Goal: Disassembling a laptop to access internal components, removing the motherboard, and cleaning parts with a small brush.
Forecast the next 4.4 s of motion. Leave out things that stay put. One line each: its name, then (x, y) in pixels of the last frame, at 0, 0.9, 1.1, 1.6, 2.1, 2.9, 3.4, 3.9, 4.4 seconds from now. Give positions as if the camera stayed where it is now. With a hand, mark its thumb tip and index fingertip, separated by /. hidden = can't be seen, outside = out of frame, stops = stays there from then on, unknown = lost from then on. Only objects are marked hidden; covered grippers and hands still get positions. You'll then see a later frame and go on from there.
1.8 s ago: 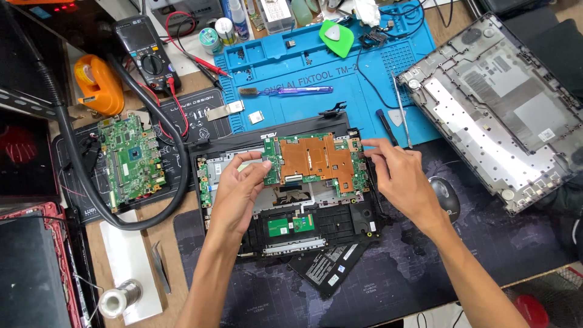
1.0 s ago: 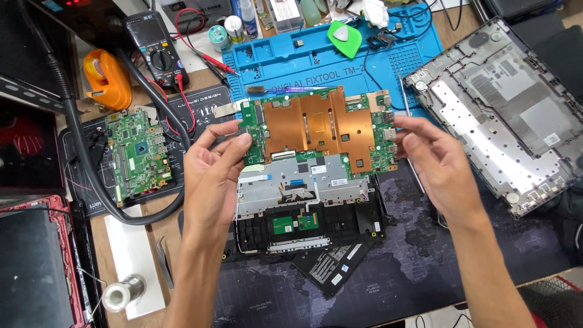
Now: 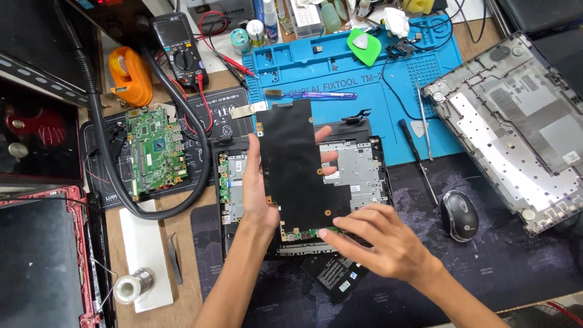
green motherboard with copper shield and black backing: (299, 170) (308, 169) (308, 169) (287, 166) (271, 177) (261, 166) (271, 169) (287, 171) (242, 156)
purple toothbrush: (310, 95) (310, 95) (310, 95) (308, 94) (318, 50) (309, 136) (309, 133) (303, 161) (319, 163)
left hand: (251, 134)/(316, 122) (267, 129)/(320, 133) (266, 131)/(316, 132) (240, 130)/(281, 128) (234, 139)/(275, 140) (223, 131)/(263, 128) (236, 133)/(273, 130) (248, 152)/(269, 154) (187, 142)/(237, 119)
right hand: (336, 236)/(325, 233) (413, 184)/(409, 174) (410, 173)/(410, 169) (331, 99)/(332, 95) (341, 70)/(333, 64) (351, 153)/(321, 144) (350, 152)/(320, 142) (342, 168)/(311, 161) (354, 190)/(339, 173)

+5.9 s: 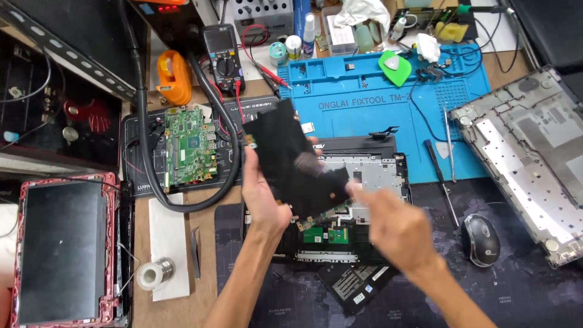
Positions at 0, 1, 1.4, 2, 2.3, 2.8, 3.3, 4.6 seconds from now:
green motherboard with copper shield and black backing: (293, 164) (302, 175) (333, 157) (319, 168) (266, 148) (250, 135) (206, 126) (208, 130)
purple toothbrush: (339, 180) (331, 226) (420, 166) (406, 170) (465, 148) (419, 153) (390, 153) (411, 173)
left hand: (249, 146)/(300, 131) (261, 147)/(306, 140) (284, 158)/(285, 151) (294, 164)/(295, 157) (238, 144)/(241, 138) (225, 144)/(223, 145) (187, 141)/(191, 142) (253, 197)/(243, 179)
right hand: (369, 199)/(351, 185) (334, 247)/(340, 212) (382, 198)/(379, 204) (376, 204)/(372, 209) (462, 175)/(436, 175) (419, 177)/(402, 181) (392, 178)/(378, 183) (415, 195)/(404, 198)

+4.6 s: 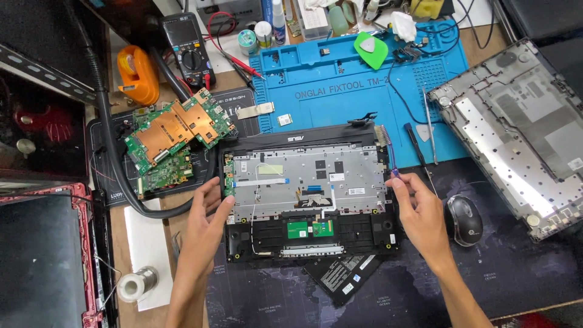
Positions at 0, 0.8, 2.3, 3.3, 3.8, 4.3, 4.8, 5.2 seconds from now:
purple toothbrush: (391, 159) (409, 156) (407, 163) outside outside outside (448, 111) (311, 208)
opened black ASUS laptop chassis: (310, 196) (307, 197) (310, 196) (307, 207) (306, 204) (307, 206) (319, 196) (319, 164)
thin dark precision screwdriver: hidden hidden (401, 196) (339, 9) outside hidden hidden hidden
left hand: (229, 198)/(219, 179) (248, 193)/(235, 172) (227, 201)/(224, 182) (221, 191)/(212, 182) (217, 188)/(219, 180) (226, 190)/(218, 195) (225, 201)/(232, 187) (227, 188)/(237, 173)
right hand: (395, 182)/(385, 185) (395, 184)/(405, 183) (406, 188)/(397, 183) (333, 12)/(330, 6) outside outside (419, 145)/(428, 131) (336, 233)/(332, 205)

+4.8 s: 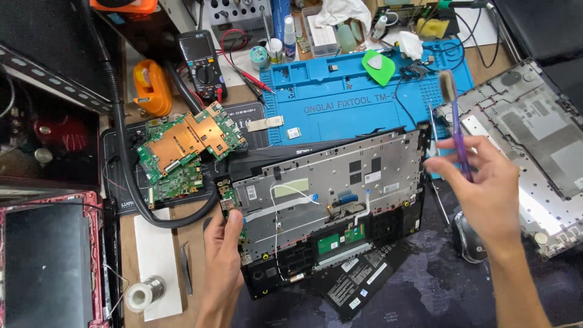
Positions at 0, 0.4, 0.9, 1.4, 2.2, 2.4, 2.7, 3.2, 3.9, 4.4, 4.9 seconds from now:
purple toothbrush: (457, 129) (323, 223) (293, 217) (319, 214) (331, 213) (334, 208) (341, 215) (359, 178) (367, 224) (462, 186) (296, 233)
opened black ASUS laptop chassis: (328, 210) (329, 179) (319, 163) (323, 167) (309, 158) (314, 157) (320, 170) (339, 193) (349, 198) stops
left hand: (236, 213)/(242, 198) (240, 201)/(249, 186) (237, 207)/(249, 223) (236, 207)/(244, 234) (222, 201)/(238, 204) (224, 201)/(240, 199) (233, 201)/(242, 218) (245, 215)/(254, 230) (253, 225)/(260, 238) (253, 222)/(260, 236) (251, 219)/(263, 227)
right hand: (428, 162)/(438, 148) (347, 248)/(343, 220) (321, 246)/(312, 223) (339, 243)/(333, 220) (354, 238)/(340, 220) (359, 233)/(346, 216) (366, 237)/(355, 222) (391, 204)/(381, 182) (394, 248)/(389, 246) (457, 221)/(471, 203) (332, 260)/(319, 240)

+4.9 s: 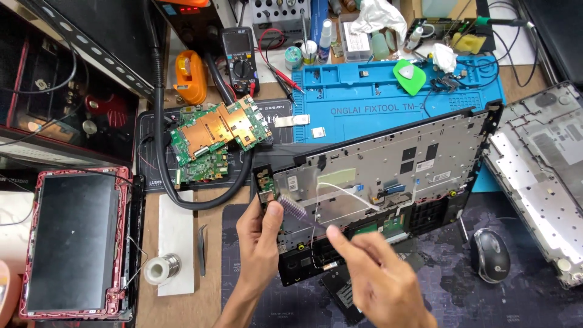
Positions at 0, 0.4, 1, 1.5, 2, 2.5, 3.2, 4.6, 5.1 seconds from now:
purple toothbrush: (316, 224) (342, 215) (408, 186) (374, 206) (375, 192) (410, 172) (364, 191) (424, 163) (386, 185)
opened black ASUS laptop chassis: (373, 191) (354, 176) (347, 182) (350, 183) (349, 185) (335, 183) (338, 186) (326, 178) (320, 175)
left hand: (275, 205)/(285, 214) (252, 199)/(261, 209) (253, 198)/(258, 213) (247, 200)/(257, 207) (246, 200)/(257, 206) (240, 194)/(249, 205) (243, 193)/(254, 199) (232, 185)/(235, 201) (227, 185)/(224, 185)
right hand: (349, 255)/(339, 232) (371, 249)/(364, 228) (428, 221)/(423, 203) (398, 235)/(388, 211) (402, 228)/(392, 202) (429, 204)/(419, 184) (395, 216)/(376, 195) (442, 187)/(436, 167) (412, 216)/(404, 193)

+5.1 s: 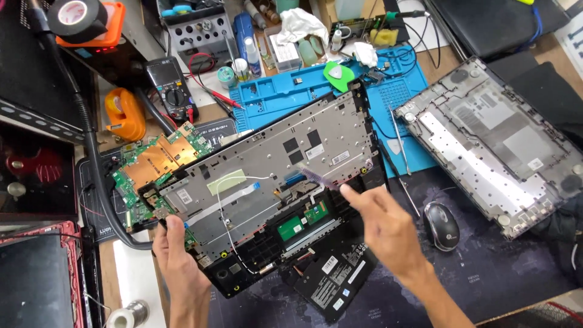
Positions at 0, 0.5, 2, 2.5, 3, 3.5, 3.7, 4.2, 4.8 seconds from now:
purple toothbrush: (332, 184) (374, 164) (302, 220) (320, 207) (378, 176) (369, 187) (384, 167) (350, 163) (358, 168)
opened black ASUS laptop chassis: (271, 187) (269, 186) (277, 185) (279, 185) (266, 184) (262, 187) (270, 189) (286, 196) (285, 197)
left hand: (174, 219)/(174, 218) (171, 218)/(175, 220) (181, 223)/(177, 220) (174, 220)/(173, 216) (167, 218)/(163, 218) (159, 218)/(160, 219) (166, 222)/(162, 219) (192, 219)/(180, 223) (187, 216)/(180, 219)
right hand: (361, 207)/(346, 188) (393, 195)/(384, 176) (335, 236)/(313, 221) (351, 229)/(336, 212) (400, 200)/(387, 179) (388, 208)/(374, 190) (400, 187)/(388, 168) (377, 183)/(355, 165) (391, 192)/(378, 170)

